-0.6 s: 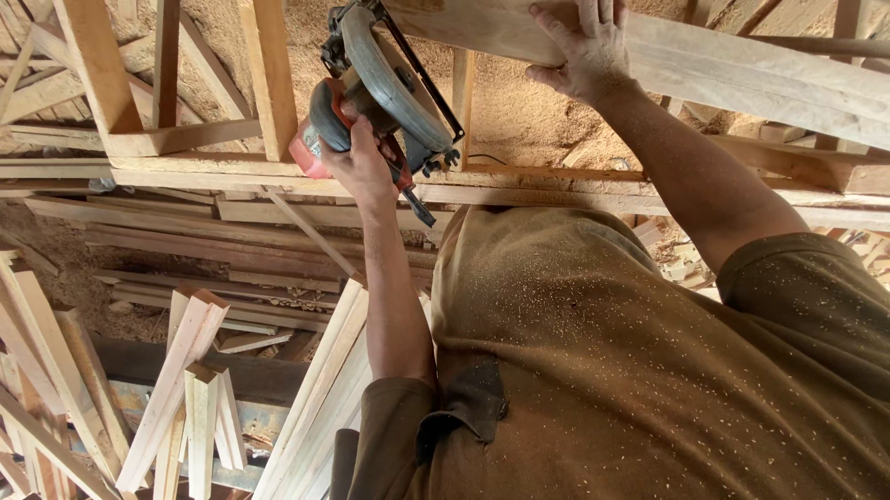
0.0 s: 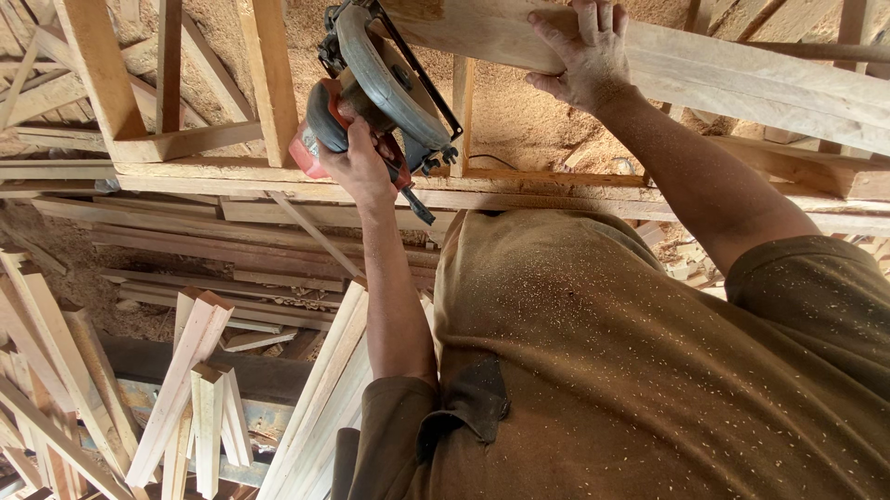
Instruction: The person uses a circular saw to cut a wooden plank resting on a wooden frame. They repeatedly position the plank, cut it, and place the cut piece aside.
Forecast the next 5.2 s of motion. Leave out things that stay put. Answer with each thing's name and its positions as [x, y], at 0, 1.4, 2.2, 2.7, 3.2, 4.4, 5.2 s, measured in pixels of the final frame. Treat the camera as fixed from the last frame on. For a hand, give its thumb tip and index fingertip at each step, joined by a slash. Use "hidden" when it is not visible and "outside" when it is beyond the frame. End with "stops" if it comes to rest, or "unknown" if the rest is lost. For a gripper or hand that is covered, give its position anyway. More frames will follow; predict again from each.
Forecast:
circular saw: [371, 100] [342, 75] [292, 148] [285, 153] [278, 163] [339, 162] [331, 169]
long pale wooden plank: [654, 62] [658, 68] [701, 38] [627, 20] [653, 27] outside [862, 93]
left hand: [356, 121]/[338, 94] [321, 94]/[303, 69] [286, 178]/[257, 156] [295, 167]/[283, 156] [286, 169]/[268, 159] [329, 182]/[303, 164] [327, 193]/[305, 176]
right hand: [532, 87]/[542, 27] [540, 92]/[543, 37] [588, 66]/[592, 3] [559, 56]/outside [558, 67]/outside [748, 118]/[799, 41] [733, 111]/[807, 30]

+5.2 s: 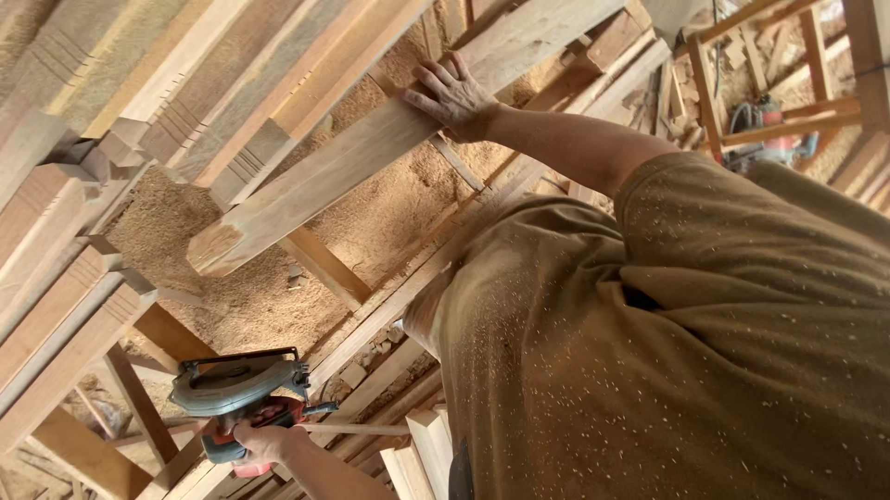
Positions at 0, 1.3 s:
circular saw: [245, 400] [211, 406]
long pale wooden plank: [466, 76] [444, 73]
left hand: [252, 419]/[231, 421] [221, 421]/[209, 418]
right hand: [432, 138]/[392, 89] [441, 108]/[383, 75]

